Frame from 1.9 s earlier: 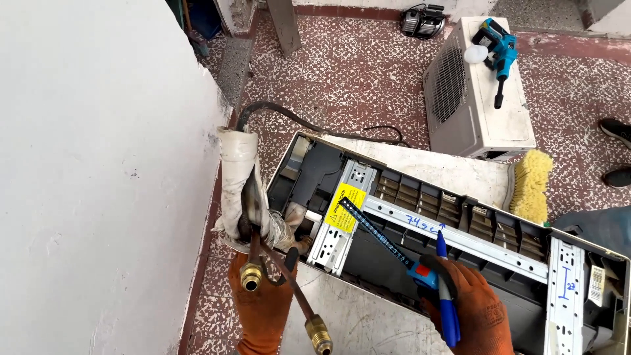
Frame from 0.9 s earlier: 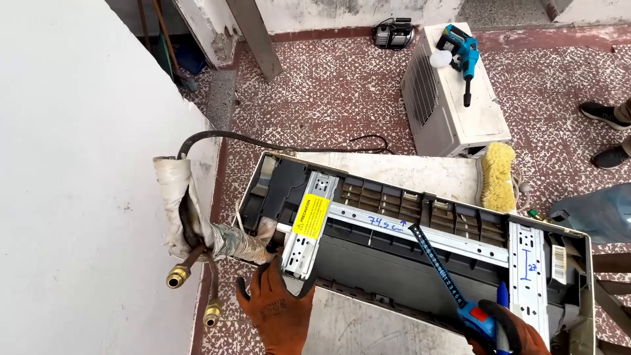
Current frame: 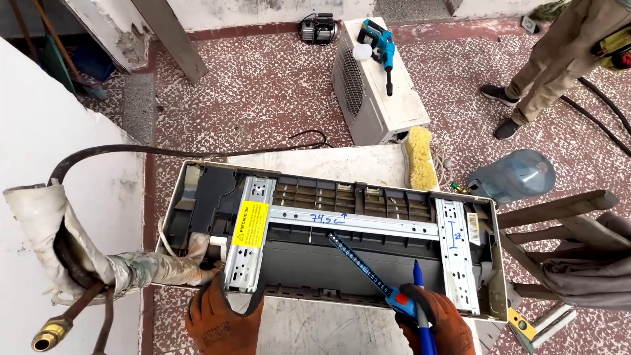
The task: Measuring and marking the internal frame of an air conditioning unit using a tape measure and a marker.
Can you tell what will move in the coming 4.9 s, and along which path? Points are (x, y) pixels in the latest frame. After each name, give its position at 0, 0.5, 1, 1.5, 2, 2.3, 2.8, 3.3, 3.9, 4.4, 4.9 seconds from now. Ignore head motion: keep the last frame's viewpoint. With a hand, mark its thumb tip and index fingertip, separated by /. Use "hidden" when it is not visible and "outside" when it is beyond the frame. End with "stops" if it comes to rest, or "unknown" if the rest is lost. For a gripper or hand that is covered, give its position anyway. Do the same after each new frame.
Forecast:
blue tape measure: (402, 302) (397, 302) (303, 277) (288, 268) (286, 267) (286, 267) (300, 266) (314, 341) (245, 341) (240, 323) (241, 322)
blue and grey marker: (422, 311) (417, 307) (318, 280) (303, 271) (300, 268) (301, 268) (317, 265) (326, 309) (267, 264) (258, 261) (263, 259)
left hand: (262, 293)/(215, 276) (263, 293)/(215, 276) (251, 316)/(201, 292) (254, 314)/(210, 291) (251, 310)/(208, 292) (250, 310)/(208, 292) (244, 317)/(205, 295) (290, 319)/(279, 344) (226, 314)/(217, 300) (223, 296)/(221, 287) (223, 297)/(221, 288)
right hand: (399, 322)/(407, 286) (393, 320)/(397, 284) (317, 297)/(298, 263) (302, 287)/(284, 252) (300, 283)/(282, 248) (299, 283)/(281, 248) (307, 289)/(302, 247) (325, 323)/(313, 291) (239, 276)/(231, 261) (229, 278)/(225, 264) (235, 276)/(232, 260)

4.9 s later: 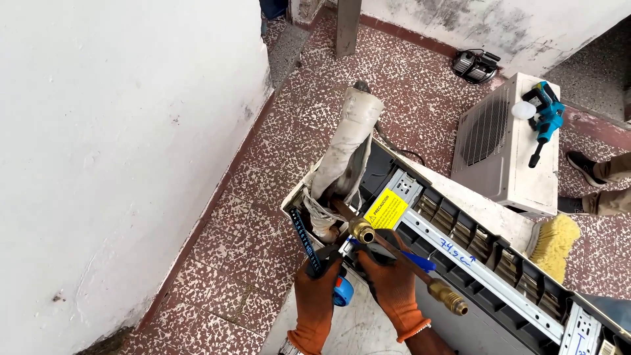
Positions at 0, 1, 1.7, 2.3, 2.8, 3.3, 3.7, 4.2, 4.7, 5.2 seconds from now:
blue and grey marker: (397, 251) (401, 256) (402, 257) (400, 255) (402, 255) (409, 259) (404, 258) (415, 262) (409, 263) (396, 259)
right hand: (362, 249)/(367, 234) (366, 251)/(371, 236) (367, 251)/(370, 237) (368, 250)/(370, 243) (371, 248)/(374, 248) (377, 252)/(383, 240) (372, 250)/(378, 236) (381, 255)/(382, 249) (371, 255)/(383, 238) (363, 253)/(371, 236)

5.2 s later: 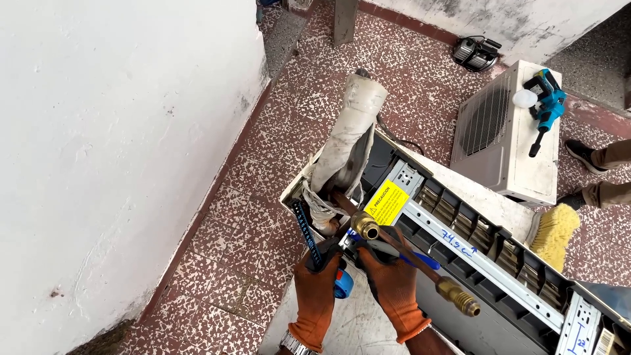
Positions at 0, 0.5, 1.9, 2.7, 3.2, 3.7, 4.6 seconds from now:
blue tape measure: (342, 283) (303, 336) (242, 294) (259, 319) (325, 311) (325, 311) (324, 318)
blue and grey marker: (395, 251) (414, 274) (431, 285) (408, 256) (390, 251) (390, 251) (396, 255)
left hand: (338, 253)/(336, 244) (303, 298)/(304, 277) (266, 256)/(257, 254) (277, 277)/(285, 275) (329, 268)/(334, 274) (327, 268)/(337, 262) (323, 275)/(330, 260)
right hand: (362, 246)/(370, 229) (415, 255)/(419, 246) (392, 279)/(403, 262) (375, 251)/(390, 231) (358, 250)/(368, 240) (358, 252)/(370, 239) (363, 254)/(377, 234)

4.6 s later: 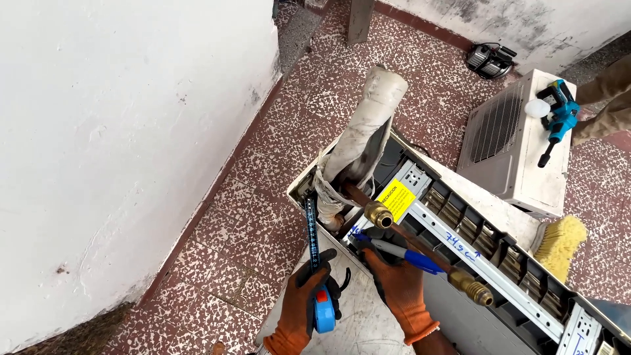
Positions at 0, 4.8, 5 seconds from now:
blue and grey marker: (398, 251) outside outside
left hand: (325, 267)/(332, 252) outside outside
right hand: (366, 249)/(381, 229) outside outside

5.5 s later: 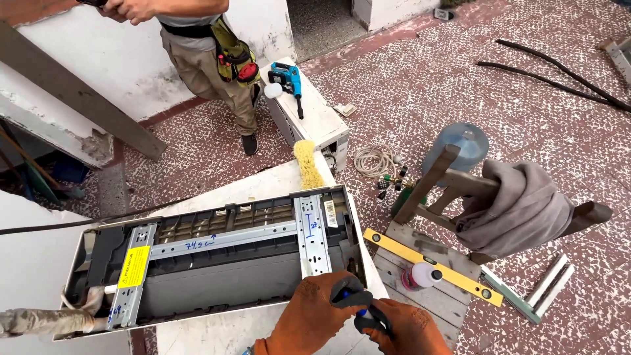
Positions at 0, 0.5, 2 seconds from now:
blue and grey marker: (361, 311) (387, 285) (238, 333)
left hand: (362, 304)/(360, 295) (291, 286)/(297, 277) (226, 354)/(226, 336)
right hand: (365, 327)/(367, 312) (396, 276)/(379, 274) (295, 331)/(301, 318)

